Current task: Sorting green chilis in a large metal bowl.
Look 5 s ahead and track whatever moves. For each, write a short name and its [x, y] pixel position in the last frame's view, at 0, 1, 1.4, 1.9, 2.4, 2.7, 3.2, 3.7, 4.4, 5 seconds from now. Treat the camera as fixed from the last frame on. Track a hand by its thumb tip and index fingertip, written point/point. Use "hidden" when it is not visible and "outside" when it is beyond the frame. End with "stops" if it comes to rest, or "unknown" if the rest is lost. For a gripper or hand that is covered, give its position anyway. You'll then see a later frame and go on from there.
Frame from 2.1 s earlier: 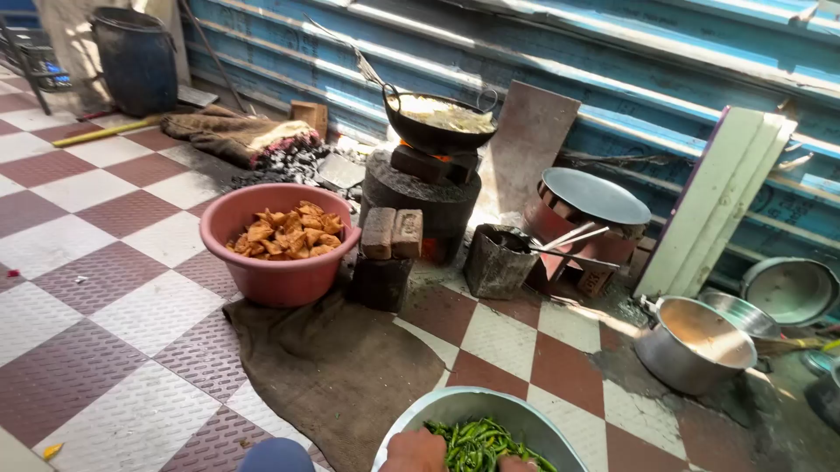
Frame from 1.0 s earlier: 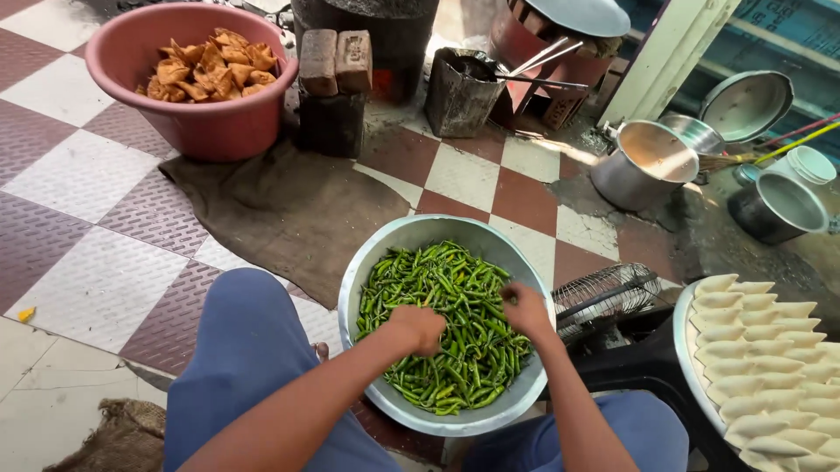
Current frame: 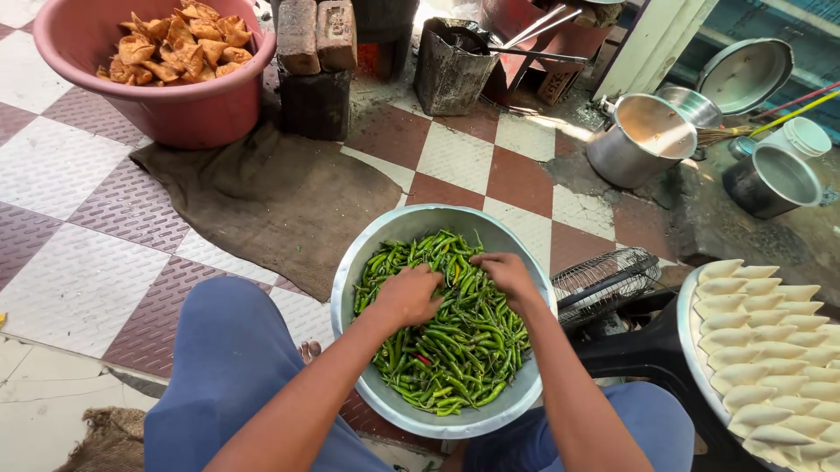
left hand: [440, 302]/[438, 286] [432, 315]/[427, 316] [425, 306]/[421, 306] [480, 317]/[471, 307] [430, 312]/[420, 314] [411, 311]/[407, 296] [405, 330]/[417, 318] [401, 301]/[410, 271] [405, 302]/[403, 286] [384, 308]/[381, 287]
right hand: [482, 266]/[473, 261] [470, 246]/[467, 235] [466, 241]/[469, 233] [495, 295]/[490, 298] [467, 289]/[469, 274] [432, 299]/[436, 275] [497, 311]/[482, 303] [429, 247]/[433, 242] [445, 278]/[444, 271] [449, 309]/[447, 302]

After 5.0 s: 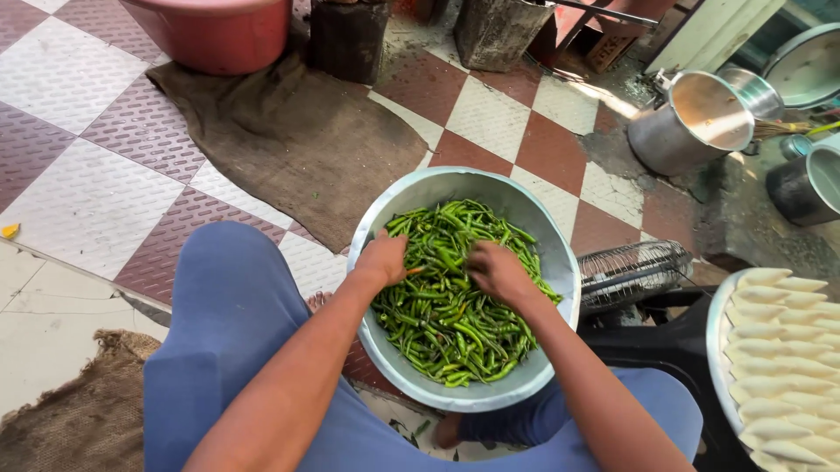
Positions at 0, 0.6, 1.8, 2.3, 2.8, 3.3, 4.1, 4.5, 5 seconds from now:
left hand: [403, 269]/[402, 246] [405, 292]/[421, 286] [485, 290]/[470, 307] [434, 295]/[426, 282] [469, 292]/[464, 284] [434, 287]/[438, 267] [407, 286]/[403, 282] [467, 288]/[465, 286] [456, 274]/[442, 291]
right hand: [471, 278]/[470, 270] [473, 252]/[465, 240] [497, 281]/[495, 279] [497, 302]/[500, 284] [485, 274]/[481, 283] [501, 283]/[502, 263] [496, 312]/[490, 296] [491, 289]/[483, 281] [478, 289]/[472, 283]

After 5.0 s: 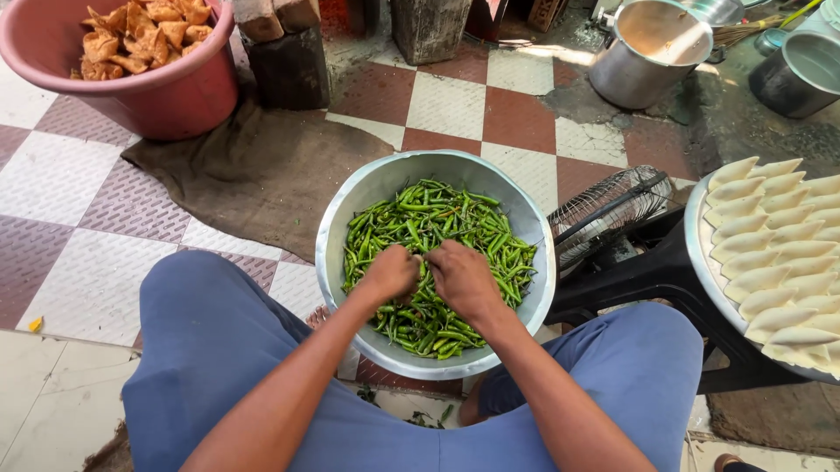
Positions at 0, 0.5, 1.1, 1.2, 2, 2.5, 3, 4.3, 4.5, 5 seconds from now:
left hand: [420, 260]/[413, 279] [404, 302]/[390, 294] [401, 294]/[398, 280] [391, 282]/[387, 255] [415, 270]/[426, 243] [444, 274]/[431, 287] [398, 274]/[387, 277] [404, 296]/[409, 264] [414, 293]/[422, 272] [398, 241]/[405, 218]
right hand: [434, 266]/[428, 262] [446, 303]/[429, 280] [497, 252]/[491, 246] [502, 247]/[496, 239] [464, 267]/[460, 256] [454, 267]/[448, 256] [465, 243]/[458, 219] [483, 268]/[475, 260] [452, 279]/[462, 251] [485, 273]/[465, 266]

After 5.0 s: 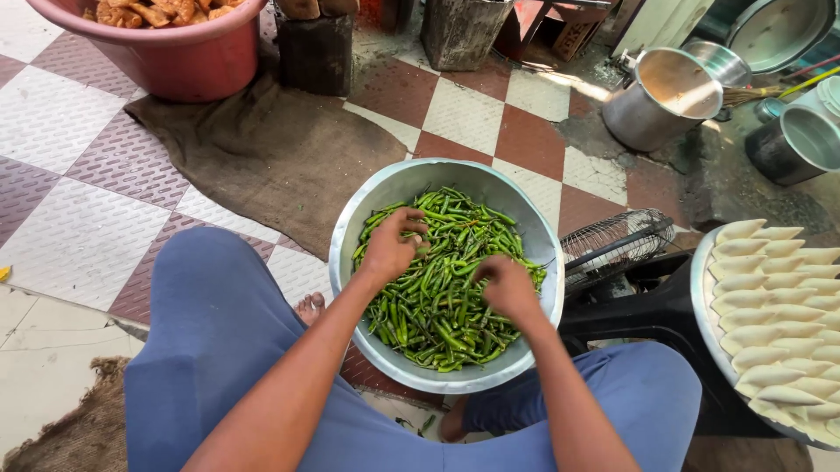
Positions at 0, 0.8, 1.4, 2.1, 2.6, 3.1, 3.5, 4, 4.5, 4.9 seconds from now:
left hand: [413, 240]/[423, 218] [406, 248]/[415, 236] [404, 249]/[413, 235] [341, 216]/[333, 229] [328, 192]/[319, 212] [320, 200]/[316, 219] [333, 197]/[328, 213] [339, 222]/[320, 209] [426, 319]/[418, 304] [420, 294]/[412, 294]
right hand: [494, 285]/[474, 275] [482, 266]/[462, 250] [607, 284]/[591, 268] [548, 288]/[541, 300] [565, 266]/[553, 279] [567, 267]/[553, 273] [573, 268]/[556, 276] [522, 276]/[530, 264] [447, 304]/[439, 289] [439, 297]/[440, 287]

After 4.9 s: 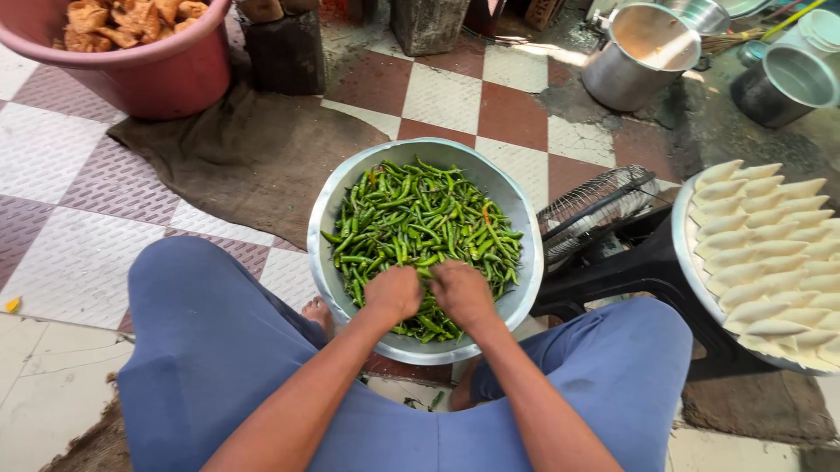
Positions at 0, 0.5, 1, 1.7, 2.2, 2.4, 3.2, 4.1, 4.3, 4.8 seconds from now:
left hand: [414, 284]/[407, 285] [418, 266]/[408, 263] [430, 257]/[423, 261] [407, 259]/[403, 240] [436, 276]/[434, 270] [427, 270]/[425, 274] [394, 235]/[391, 230] [439, 262]/[430, 260] [430, 253]/[424, 262] [418, 285]/[420, 279]
right hand: [432, 284]/[433, 275] [495, 259]/[491, 251] [457, 274]/[442, 267] [459, 266]/[461, 253] [450, 261]/[442, 259] [434, 268]/[426, 263] [479, 197]/[481, 203] [445, 235]/[446, 235] [442, 259]/[441, 256] [447, 196]/[449, 186]

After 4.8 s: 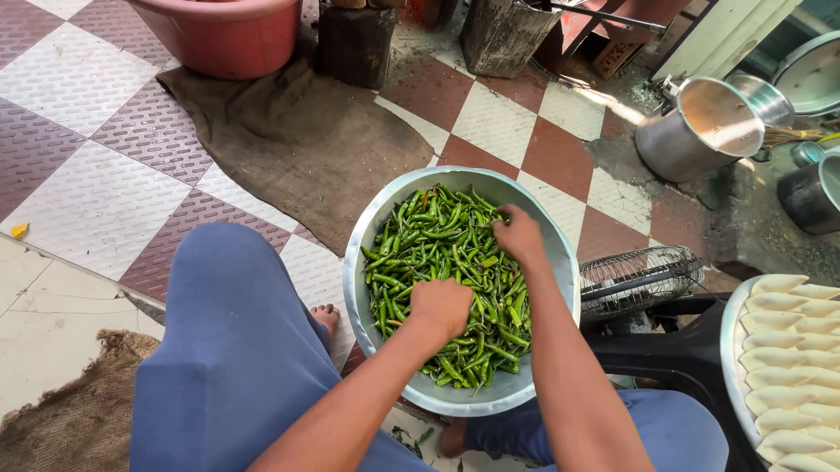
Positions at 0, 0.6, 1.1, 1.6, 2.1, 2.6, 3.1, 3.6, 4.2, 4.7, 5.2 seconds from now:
left hand: [454, 314]/[456, 307] [469, 306]/[459, 282] [503, 280]/[497, 276] [497, 264]/[493, 264] [510, 283]/[503, 274] [495, 303]/[486, 310] [471, 274]/[478, 291] [452, 305]/[450, 299] [387, 253]/[391, 254] [485, 285]/[478, 276] [478, 280]/[474, 296]
right hand: [498, 223]/[501, 213] [497, 233]/[507, 227] [525, 262]/[525, 257] [506, 274]/[508, 258] [515, 292]/[511, 281] [510, 293]/[507, 282] [513, 275]/[512, 266] [414, 231]/[420, 211] [531, 263]/[529, 263] [521, 284]/[515, 265] [499, 286]/[499, 277]

